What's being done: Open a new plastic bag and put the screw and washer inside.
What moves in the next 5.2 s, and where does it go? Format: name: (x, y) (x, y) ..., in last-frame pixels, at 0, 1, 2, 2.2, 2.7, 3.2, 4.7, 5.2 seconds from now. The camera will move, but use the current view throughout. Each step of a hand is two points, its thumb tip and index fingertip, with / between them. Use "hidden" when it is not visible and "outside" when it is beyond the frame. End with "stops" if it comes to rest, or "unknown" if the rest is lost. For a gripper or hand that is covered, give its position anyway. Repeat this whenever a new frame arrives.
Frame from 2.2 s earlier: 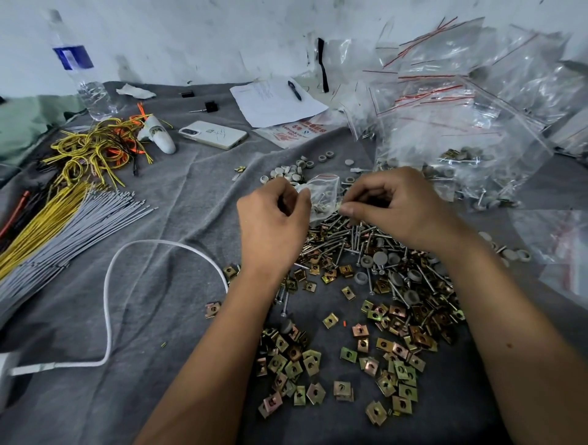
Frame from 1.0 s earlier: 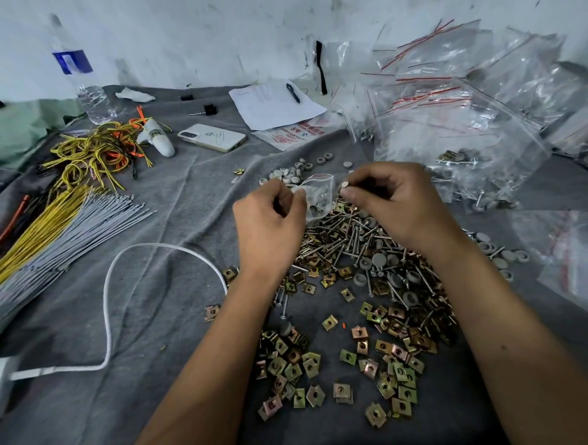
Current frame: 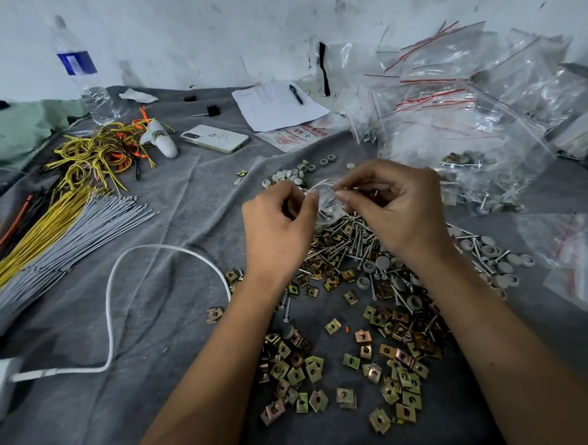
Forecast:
small clear zip bag with hardware: (327, 204) (300, 199) (294, 196) (283, 194) (266, 188) (324, 201) (309, 196) (272, 185)
silver screw: hidden hidden hidden hidden (351, 174) (331, 198) hidden hidden
left hand: (312, 189)/(305, 213) (282, 183)/(278, 210) (267, 176)/(272, 201) (254, 179)/(256, 193) (222, 171)/(225, 187) (320, 188)/(309, 211) (287, 174)/(290, 200) (238, 166)/(251, 190)
right hand: (339, 191)/(342, 181) (337, 213)/(342, 211) (323, 247)/(351, 242) (325, 250)/(340, 248) (351, 179)/(346, 179) (327, 204)/(332, 196) (332, 199)/(337, 181) (317, 268)/(332, 260)

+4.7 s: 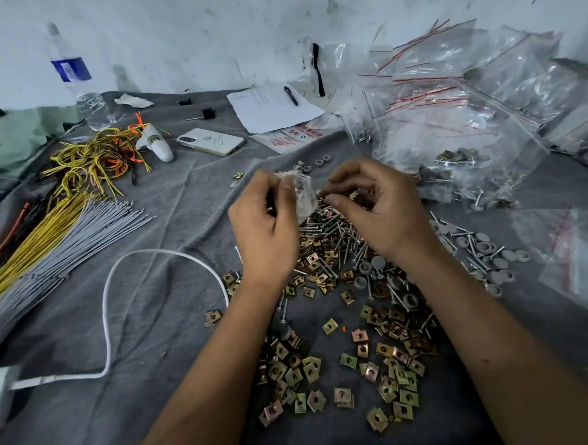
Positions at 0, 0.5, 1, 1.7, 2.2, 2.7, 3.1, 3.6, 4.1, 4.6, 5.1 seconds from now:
small clear zip bag with hardware: (304, 197) (267, 187) (314, 201) (262, 189) (260, 190) (284, 191) (310, 210) (283, 193) (300, 199) (311, 199) (310, 199)
square brass clip nut: hidden hidden hidden hidden hidden (310, 229) (314, 210) hidden hidden hidden hidden
left hand: (281, 176)/(285, 202) (232, 170)/(245, 193) (295, 180)/(292, 207) (225, 173)/(237, 195) (225, 174)/(236, 197) (252, 171)/(262, 194) (295, 184)/(292, 208) (256, 172)/(260, 196) (276, 176)/(282, 200) (285, 176)/(290, 202) (285, 176)/(288, 202)
right hand: (327, 200)/(331, 182) (314, 269)/(328, 260) (328, 199)/(326, 195) (307, 244)/(314, 236) (296, 305)/(300, 291) (313, 233)/(313, 224) (315, 210)/(315, 199) (334, 300)/(338, 287) (320, 230)/(324, 225) (344, 252)/(346, 246) (354, 304)/(359, 297)

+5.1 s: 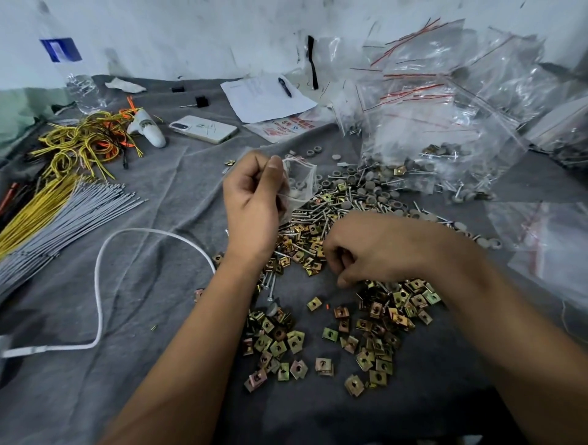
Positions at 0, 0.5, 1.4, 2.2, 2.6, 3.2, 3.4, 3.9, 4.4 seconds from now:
small clear zip bag with hardware: (298, 184) (301, 185) (303, 193) (306, 190) (307, 191) (307, 189) (308, 190) (316, 201) (305, 190)
square brass clip nut: hidden hidden hidden hidden hidden (333, 249) (328, 214) hidden hidden
left hand: (275, 160)/(276, 185) (278, 161)/(280, 186) (285, 166)/(290, 186) (284, 165)/(287, 192) (286, 166)/(290, 190) (286, 166)/(290, 189) (286, 166)/(290, 189) (306, 175)/(298, 194) (281, 169)/(280, 171)
right hand: (338, 285)/(342, 278) (324, 198)/(330, 187) (301, 182)/(305, 177) (362, 298)/(347, 290) (359, 304)/(358, 297) (336, 250)/(335, 246) (336, 211)/(329, 210) (324, 185)/(321, 182) (330, 228)/(325, 217)

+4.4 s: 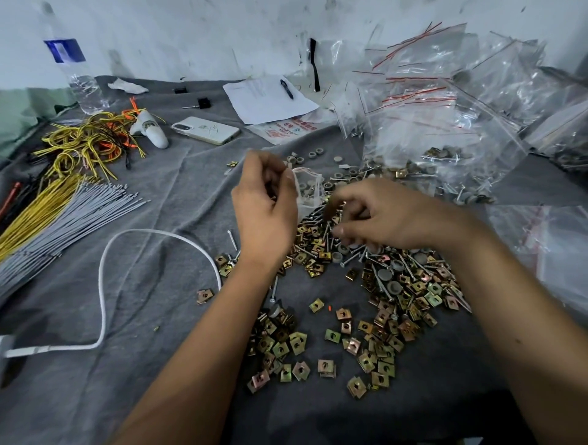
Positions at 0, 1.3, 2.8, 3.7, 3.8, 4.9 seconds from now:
small clear zip bag with hardware: (309, 192) (316, 191) (305, 196) (321, 215) (319, 215) (315, 172)
square brass clip nut: hidden hidden hidden (336, 183) (326, 175) hidden
left hand: (284, 171)/(283, 173) (291, 168)/(289, 169) (276, 167)/(276, 167) (305, 175)/(303, 173) (305, 176)/(303, 174) (332, 191)/(319, 174)
right hand: (333, 230)/(328, 219) (327, 210)/(337, 207) (360, 244)/(349, 240) (331, 171)/(334, 177) (328, 175)/(329, 178) (323, 112)/(331, 134)

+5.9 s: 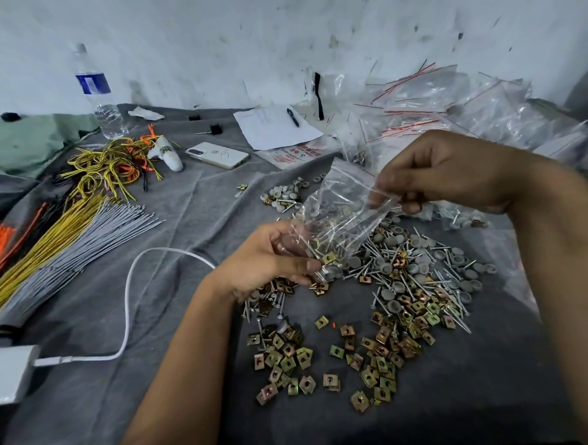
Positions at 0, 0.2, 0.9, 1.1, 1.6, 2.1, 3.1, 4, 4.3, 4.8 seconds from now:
small clear zip bag with hardware: (338, 218) (338, 221) (350, 223) (366, 246) (339, 205) (328, 226) (329, 232) (328, 239) stops
left hand: (318, 271)/(310, 253) (316, 266)/(320, 243) (311, 268)/(301, 257) (316, 284)/(310, 274) (312, 257)/(310, 248) (310, 202)/(307, 206) (332, 196)/(319, 190) (329, 205)/(325, 206) (330, 207)/(325, 209) (324, 211)/(315, 196)
right hand: (372, 184)/(366, 197) (384, 206)/(374, 193) (346, 162)/(352, 183) (371, 117)/(373, 146) (374, 173)/(365, 185) (347, 195)/(349, 184) (331, 193)/(342, 176) (333, 209)/(339, 191) (332, 213)/(338, 191) (332, 205)/(331, 197)

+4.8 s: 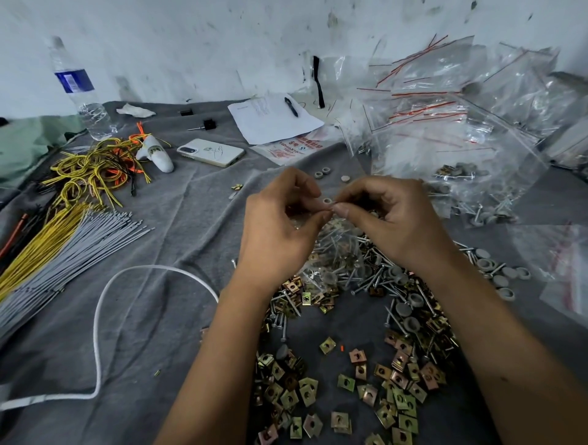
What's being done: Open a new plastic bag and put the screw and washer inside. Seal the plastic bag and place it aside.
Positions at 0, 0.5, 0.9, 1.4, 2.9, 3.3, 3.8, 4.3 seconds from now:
small clear zip bag with hardware: (333, 251) (332, 253) (330, 252) (329, 252) (329, 241) (326, 240) (340, 224) (491, 144)
left hand: (326, 215)/(315, 198) (325, 223)/(319, 206) (331, 218)/(319, 205) (328, 218)/(312, 198) (308, 204)/(293, 197) (301, 201)/(288, 197) (313, 179)/(302, 171) (502, 139)/(472, 119)
right hand: (334, 208)/(333, 199) (334, 214)/(335, 214) (338, 214)/(339, 217) (342, 214)/(340, 209) (349, 204)/(350, 199) (348, 203)/(348, 203) (384, 169)/(380, 176) (509, 117)/(515, 115)

